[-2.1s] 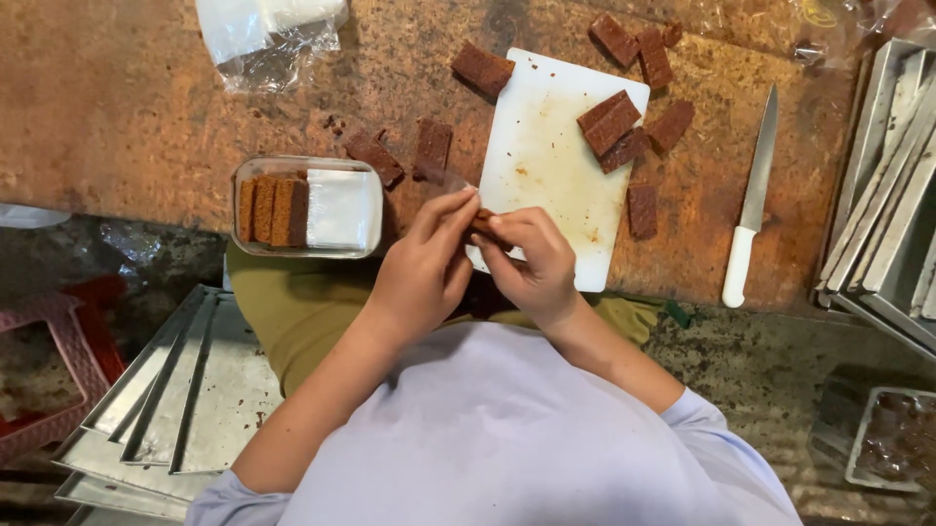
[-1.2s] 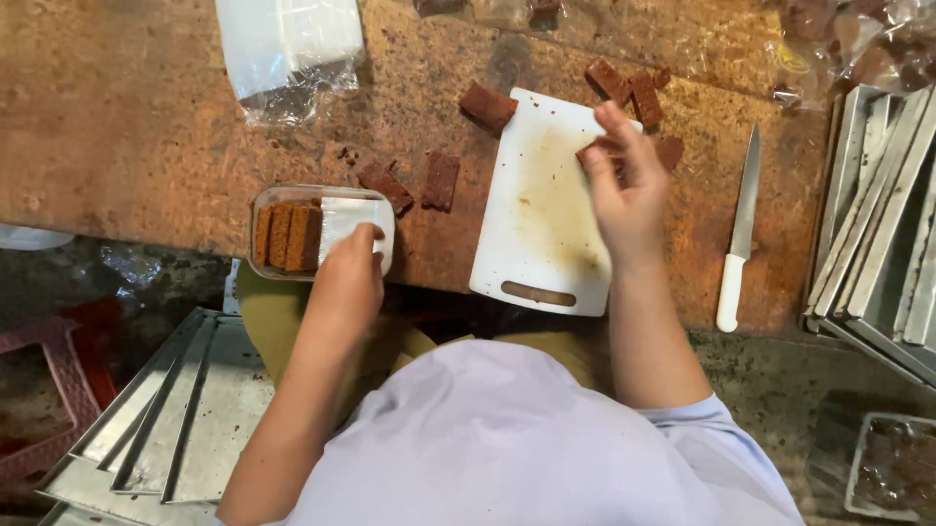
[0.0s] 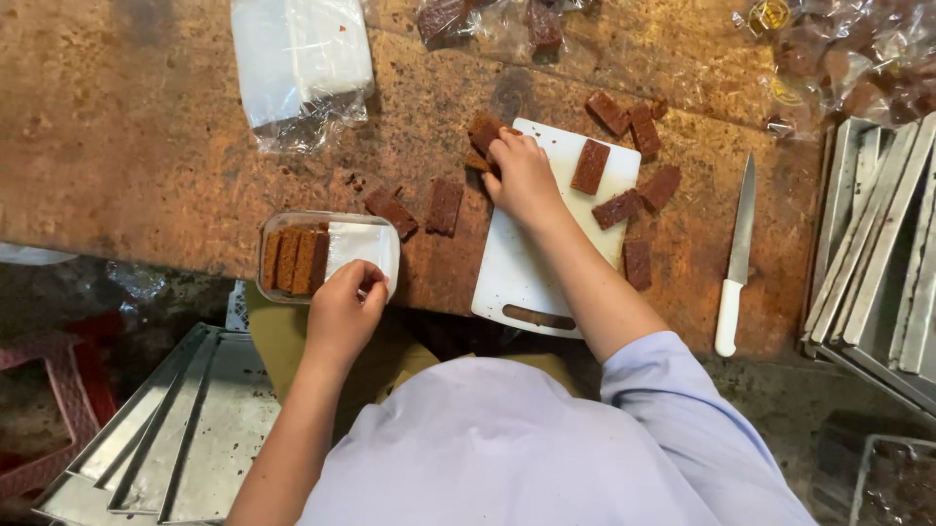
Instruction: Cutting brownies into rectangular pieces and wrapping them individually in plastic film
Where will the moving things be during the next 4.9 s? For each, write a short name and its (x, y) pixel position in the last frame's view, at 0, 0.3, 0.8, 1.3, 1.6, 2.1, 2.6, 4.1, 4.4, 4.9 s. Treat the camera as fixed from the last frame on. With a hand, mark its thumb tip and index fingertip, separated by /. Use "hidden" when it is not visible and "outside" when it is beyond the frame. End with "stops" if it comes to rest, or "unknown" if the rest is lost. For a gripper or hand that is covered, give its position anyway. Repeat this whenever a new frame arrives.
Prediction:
light brown brownie slice: (480, 162) (499, 180) (511, 218) (511, 218) (511, 218) (462, 287) (469, 291) hidden hidden hidden
dark brownie piece: (487, 133) (500, 166) (539, 281) stops
light brown brownie slice: hidden (496, 130) (496, 130) (496, 130) (496, 130) (496, 130) (496, 130) (480, 137) (416, 241) (439, 273)
dark brownie piece: (390, 212) (390, 212) (390, 212) (390, 212) (390, 212) (390, 212) (390, 212) (474, 150) (415, 250) (440, 277)
dark brownie piece: (443, 206) (443, 206) (443, 206) (442, 209) (510, 211) (461, 276) (469, 285) hidden hidden hidden
left hand: (382, 284)/(379, 283) (381, 281)/(377, 282) (380, 273)/(378, 273) (381, 268)/(379, 267) (382, 268)/(380, 265) (419, 293)/(434, 242) (453, 289)/(464, 248) (384, 268)/(380, 262) (389, 264)/(396, 215) (427, 273)/(436, 226)
right hand: (487, 178)/(496, 161) (513, 198)/(518, 188) (610, 187)/(624, 175) (438, 227)/(448, 193) (519, 212)/(518, 181) (469, 298)/(481, 276) (473, 300)/(458, 270) (495, 156)/(496, 130) (437, 267)/(434, 250) (448, 288)/(433, 260)

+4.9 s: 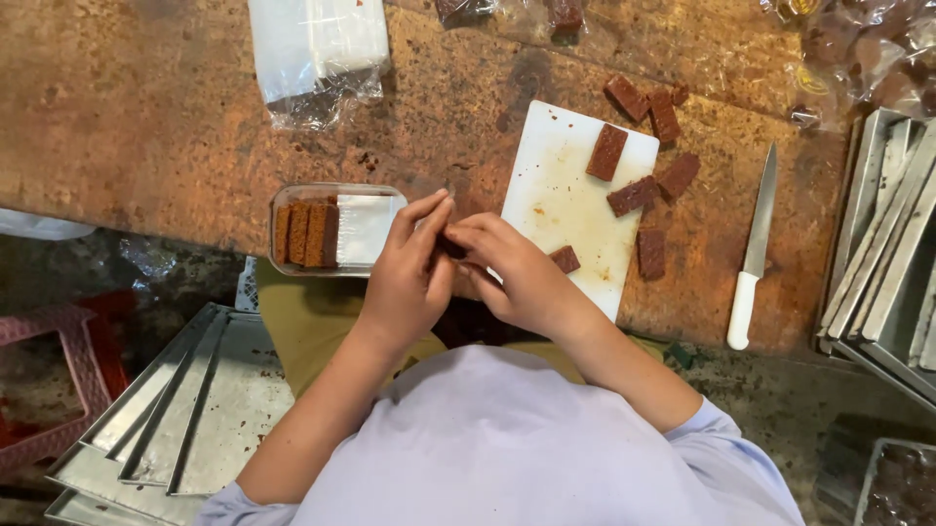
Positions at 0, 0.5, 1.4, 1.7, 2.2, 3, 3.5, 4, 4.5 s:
white-handled knife: (755, 251) (755, 251) (755, 251) (755, 251) (755, 251) (744, 246) (592, 243) (562, 243) (560, 246)
dark brownie piece: (562, 260) (557, 262) (553, 264) (544, 223) (556, 235) (531, 267) (535, 259) (539, 270) (544, 275)
left hand: (438, 249)/(449, 200) (505, 309)/(535, 295) (540, 265)/(557, 246) (526, 267)/(551, 228) (551, 261)/(553, 210) (534, 288)/(532, 263) (521, 244)/(524, 238) (534, 242)/(524, 245) (541, 258)/(531, 250)
right hand: (458, 264)/(445, 234) (495, 255)/(482, 240) (628, 222)/(636, 212) (596, 200)/(603, 180) (562, 259)/(566, 236) (733, 301)/(751, 286) (586, 312)/(598, 261) (568, 318)/(570, 269) (574, 323)/(569, 274)

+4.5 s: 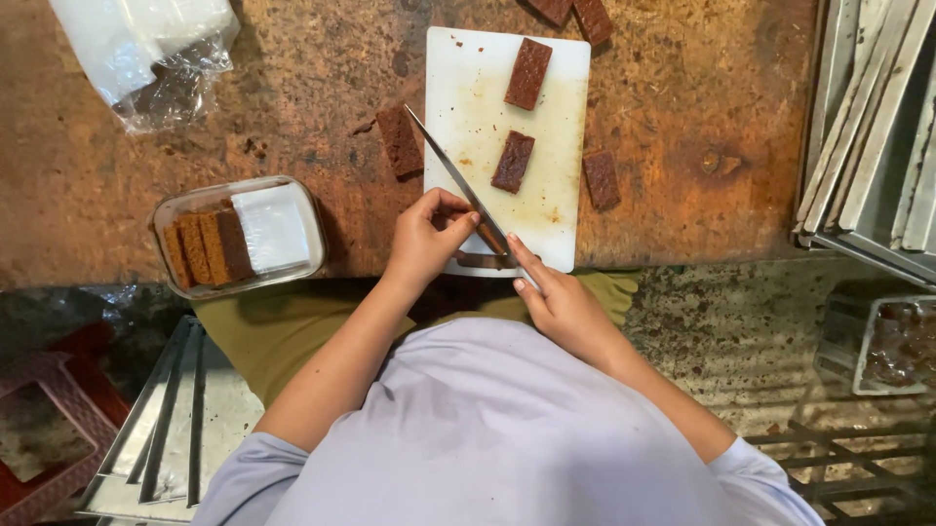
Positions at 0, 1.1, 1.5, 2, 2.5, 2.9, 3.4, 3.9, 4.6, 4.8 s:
white-handled knife: (480, 209) (480, 224) (496, 242) (493, 244) (514, 272) (535, 279) (686, 132) (690, 142) stops
dark brownie piece: (487, 234) (483, 234) (484, 231) (486, 232) (481, 230) (438, 210) (421, 208) stops
thick dark brownie piece: (528, 73) (528, 73) (528, 73) (528, 73) (528, 73) (528, 73) (528, 73) (456, 102) stops
thin light brown brownie slice: hidden hidden hidden hidden hidden (503, 210) (503, 210) (503, 210) (479, 194) (472, 189)
left hand: (479, 217)/(468, 209) (466, 213)/(462, 208) (469, 215)/(465, 210) (468, 217)/(463, 211) (468, 220)/(462, 213) (415, 201)/(412, 173) (320, 248)/(293, 236) (293, 238)/(268, 243) (272, 257)/(255, 219) (271, 267)/(256, 228)
right hand: (521, 284)/(506, 232) (515, 307)/(506, 260) (531, 319)/(522, 278) (520, 317)/(518, 274) (542, 315)/(547, 326) (569, 319)/(565, 330) (668, 158)/(679, 146) (461, 132)/(469, 100) (533, 156)/(551, 124) (519, 168)/(544, 140)

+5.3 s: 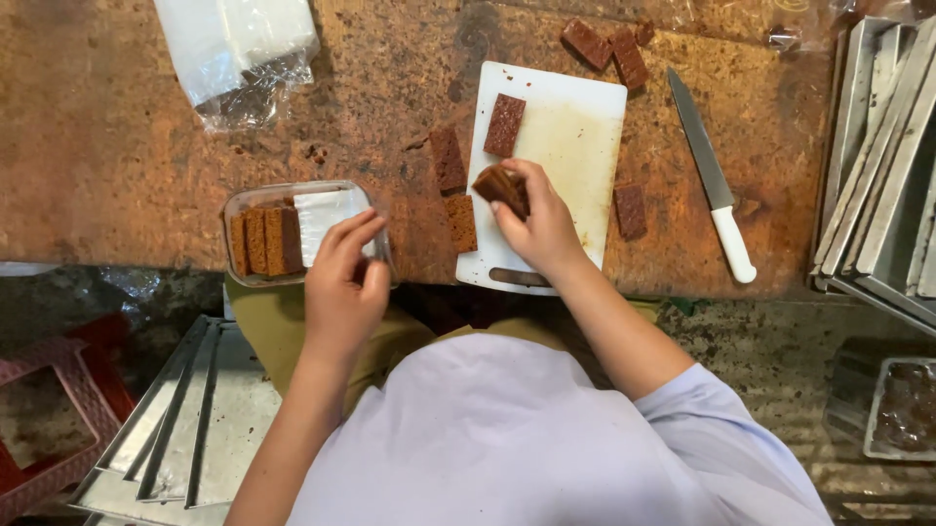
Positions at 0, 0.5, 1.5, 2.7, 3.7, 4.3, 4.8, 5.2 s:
dark brownie piece: (461, 222) (461, 222) (461, 222) (504, 203) (456, 226) hidden hidden hidden
thick dark brownie piece: (505, 126) (505, 126) (505, 126) (505, 126) (505, 126) (499, 127) (502, 234) (505, 232)
dark glossy brownie piece: (502, 188) (467, 243) hidden hidden hidden hidden hidden hidden
dark brownie piece: (448, 159) (448, 159) (449, 159) (507, 195) (463, 216) hidden hidden hidden
thin light brown brownie slice: (496, 191) (466, 248) hidden hidden hidden hidden hidden hidden
left hand: (373, 260)/(385, 220) (452, 261)/(464, 212) (352, 245)/(352, 251) (366, 257)/(367, 253) (493, 299)/(521, 265) (454, 290)/(472, 261) (497, 231)/(496, 215) (499, 229)/(485, 209)
right hand: (496, 212)/(504, 169) (452, 250)/(460, 233) (451, 194)/(429, 130) (516, 218)/(514, 193) (482, 226)/(512, 225) (483, 156)/(491, 101) (532, 255)/(527, 226) (705, 237)/(714, 208)

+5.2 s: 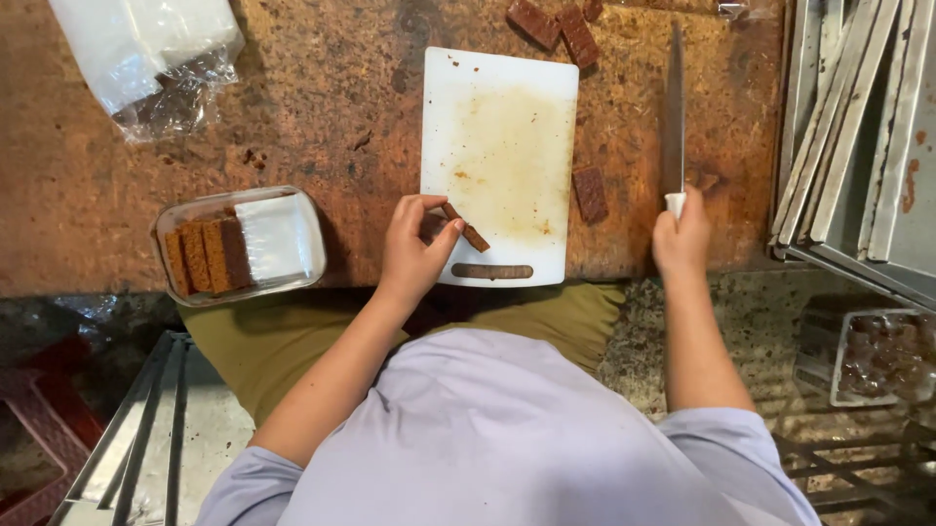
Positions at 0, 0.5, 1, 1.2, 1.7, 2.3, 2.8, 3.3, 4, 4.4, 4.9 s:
white-handled knife: (674, 153) (470, 214) (479, 235) (476, 226) (478, 225) (521, 253) (516, 249) (507, 250) (500, 256) stops
left hand: (459, 223)/(443, 203) (464, 219)/(445, 204) (460, 219)/(445, 204) (464, 218)/(447, 203) (463, 215)/(449, 201) (489, 251)/(473, 219) (485, 244)/(473, 221) (478, 249)/(460, 221) (472, 248)/(450, 216) (470, 251)/(451, 222) (467, 251)/(448, 227)
right hand: (669, 216)/(676, 186) (516, 291)/(499, 245) (529, 314)/(512, 271) (523, 309)/(507, 261) (523, 307)/(506, 258) (550, 304)/(542, 261) (544, 298)/(537, 261) (534, 308)/(525, 263) (541, 323)/(525, 281) (539, 316)/(521, 273) (545, 329)/(525, 286)

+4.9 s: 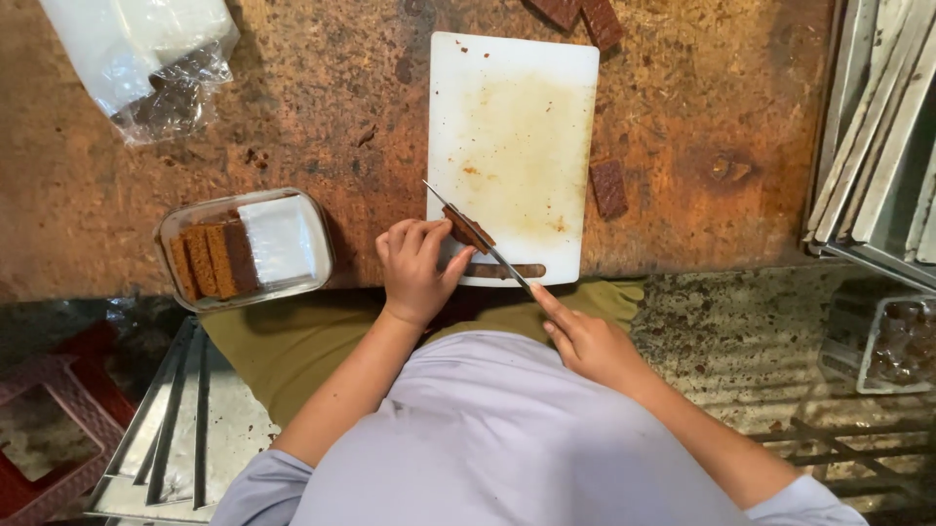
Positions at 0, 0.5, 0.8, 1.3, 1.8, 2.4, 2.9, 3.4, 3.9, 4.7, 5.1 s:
white-handled knife: (500, 260) (509, 269) (469, 234) (629, 226) (703, 122) stops
thick dark brownie piece: (467, 229) (469, 229) (466, 226) (462, 219) (452, 216) (610, 186) (546, 195) (519, 206) (435, 267) (460, 267) hidden
dark brownie piece: (608, 188) (608, 188) (608, 188) (608, 188) (608, 188) (600, 177) (555, 185) (525, 193) (439, 257) (462, 261) hidden
notched brownie slice: hidden hidden hidden (486, 212) (471, 203) (464, 210) stops
left hand: (471, 249)/(451, 225) (470, 250)/(452, 226) (468, 248)/(450, 226) (440, 243)/(436, 208) (331, 243)/(306, 247) (281, 242)/(258, 252) (267, 263)/(254, 256) (292, 278)/(302, 253) (414, 283)/(412, 233) (409, 271)/(413, 244) (305, 260)/(317, 259)
right hand: (553, 330)/(533, 285) (565, 336)/(546, 293) (520, 298)/(500, 254) (633, 291)/(644, 247) (461, 229)/(480, 208) (609, 190)/(624, 172) (546, 202)/(565, 178) (520, 206)/(544, 176) (428, 268)/(452, 228) (467, 244)/(444, 235) (558, 1)/outside

